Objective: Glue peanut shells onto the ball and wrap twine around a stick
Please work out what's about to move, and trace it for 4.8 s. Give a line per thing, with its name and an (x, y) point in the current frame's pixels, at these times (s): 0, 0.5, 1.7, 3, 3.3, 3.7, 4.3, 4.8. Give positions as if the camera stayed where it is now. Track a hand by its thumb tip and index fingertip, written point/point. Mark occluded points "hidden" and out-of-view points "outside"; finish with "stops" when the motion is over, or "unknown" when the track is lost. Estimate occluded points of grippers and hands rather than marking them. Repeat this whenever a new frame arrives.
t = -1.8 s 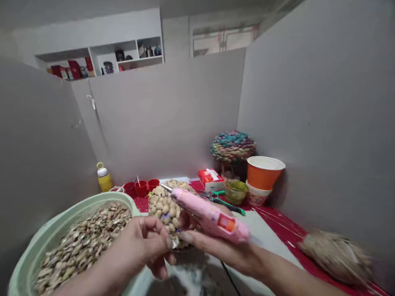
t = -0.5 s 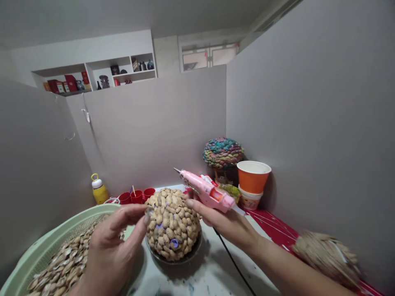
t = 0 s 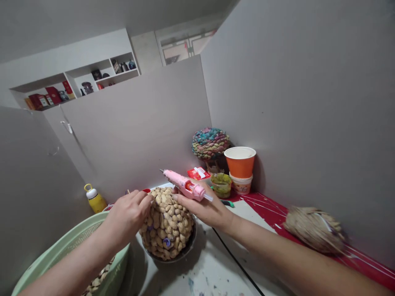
pink hot glue gun: (185, 185) (182, 185) (184, 186) (178, 207) (181, 198) (177, 203) (175, 207) (177, 204)
single peanut shell: hidden hidden (155, 205) (166, 230) (160, 231) (164, 235) (165, 236) (160, 235)
left hand: (148, 205)/(153, 206) (152, 202)/(160, 204) (157, 206)/(156, 207) (164, 230)/(164, 226) (161, 229)/(160, 223) (164, 233)/(163, 235) (165, 233)/(163, 233) (160, 233)/(158, 231)
right hand: (176, 196)/(175, 197) (177, 196)/(179, 198) (178, 197)/(185, 200) (171, 224)/(183, 226) (170, 219)/(173, 219) (167, 227)/(177, 228) (168, 229)/(178, 228) (168, 223)/(167, 218)

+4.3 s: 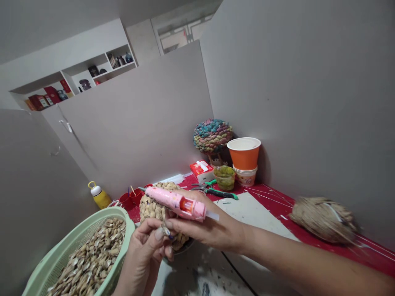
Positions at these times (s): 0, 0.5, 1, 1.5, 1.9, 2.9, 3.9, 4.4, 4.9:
pink hot glue gun: (175, 202) (177, 199) (178, 199) (231, 242) (240, 249) (239, 288) (238, 285) (237, 281) (236, 276)
single peanut shell: (166, 231) (161, 230) (159, 227) (172, 242) (172, 241) (175, 244) (178, 247) stops
left hand: (166, 228)/(164, 228) (161, 228)/(160, 226) (156, 224)/(157, 223) (173, 241)/(172, 236) (175, 241)/(171, 229) (179, 245)/(172, 236) (179, 242)/(168, 226) stops
right hand: (169, 224)/(179, 223) (168, 218)/(168, 214) (162, 218)/(161, 218) (213, 251)/(212, 251) (219, 253)/(223, 257) outside/(247, 295) (220, 290)/(245, 293) (219, 288)/(244, 295) (219, 281)/(243, 290)

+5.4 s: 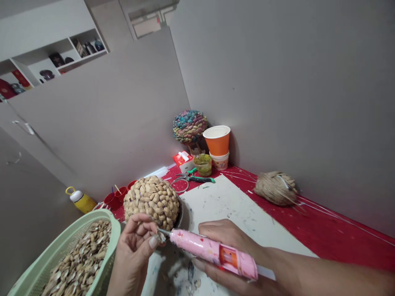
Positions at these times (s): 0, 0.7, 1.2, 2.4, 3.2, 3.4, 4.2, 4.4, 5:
single peanut shell: (161, 237) (159, 235) (157, 234) (154, 231) (159, 234) (159, 235) (158, 233) (157, 231) (155, 230)
left hand: (159, 234)/(150, 219) (157, 233)/(146, 217) (155, 232)/(145, 216) (152, 230)/(140, 211) (158, 234)/(145, 214) (159, 233)/(145, 214) (156, 230)/(141, 212) (155, 230)/(141, 212) (151, 229)/(138, 211)
right hand: (196, 261)/(215, 263) (197, 260)/(216, 262) (197, 261)/(215, 260) (200, 263)/(216, 263) stops

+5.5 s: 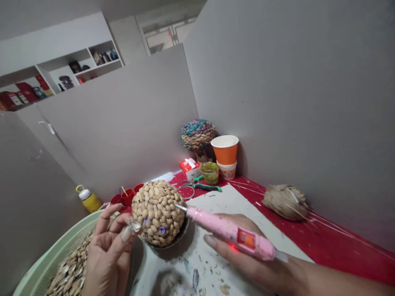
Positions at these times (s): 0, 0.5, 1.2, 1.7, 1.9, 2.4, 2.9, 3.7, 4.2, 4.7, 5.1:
pink hot glue gun: (227, 231) (164, 166) (167, 170) stops
single peanut shell: (136, 226) (117, 218) hidden hidden hidden hidden hidden hidden hidden hidden hidden
left hand: (131, 224)/(118, 206) (111, 218)/(95, 199) (144, 199)/(156, 192) (144, 201)/(158, 192) (146, 200)/(158, 192) (145, 203)/(158, 198) (143, 197)/(149, 189) (148, 195)/(146, 181) (150, 195)/(147, 180) (153, 199)/(151, 184) (146, 195)/(148, 184)
right hand: (207, 237)/(220, 251) (156, 176)/(150, 169) (162, 185)/(156, 178) stops

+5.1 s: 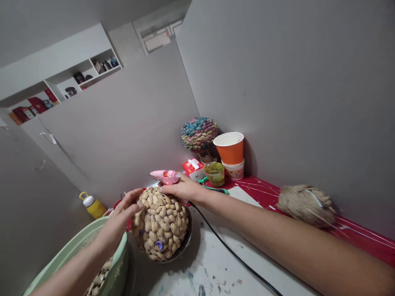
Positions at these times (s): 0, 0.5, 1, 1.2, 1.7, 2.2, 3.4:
right hand: (161, 191)/(157, 188) (160, 191)/(154, 185) (160, 191)/(152, 183) (160, 192)/(153, 183) (160, 191)/(151, 179) stops

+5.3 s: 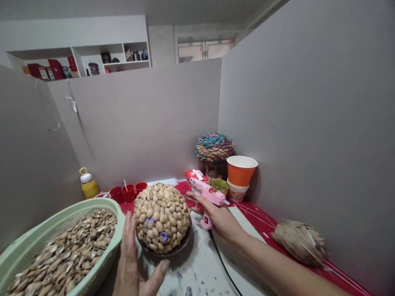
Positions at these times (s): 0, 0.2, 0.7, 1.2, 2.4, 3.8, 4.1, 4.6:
pink hot glue gun: (207, 195) (206, 196) (203, 202) (206, 200) (210, 196) (211, 191) stops
left hand: (159, 255)/(134, 221) (159, 253)/(132, 219) (159, 247)/(130, 216) (161, 256)/(131, 222) (158, 256)/(135, 223) (155, 255)/(142, 232) (154, 252)/(142, 227) (152, 248)/(136, 219)
right hand: (194, 193)/(190, 193) (191, 194)/(188, 193) (189, 200)/(186, 197) (193, 200)/(192, 197) (198, 195)/(194, 191) (200, 192)/(202, 195) stops

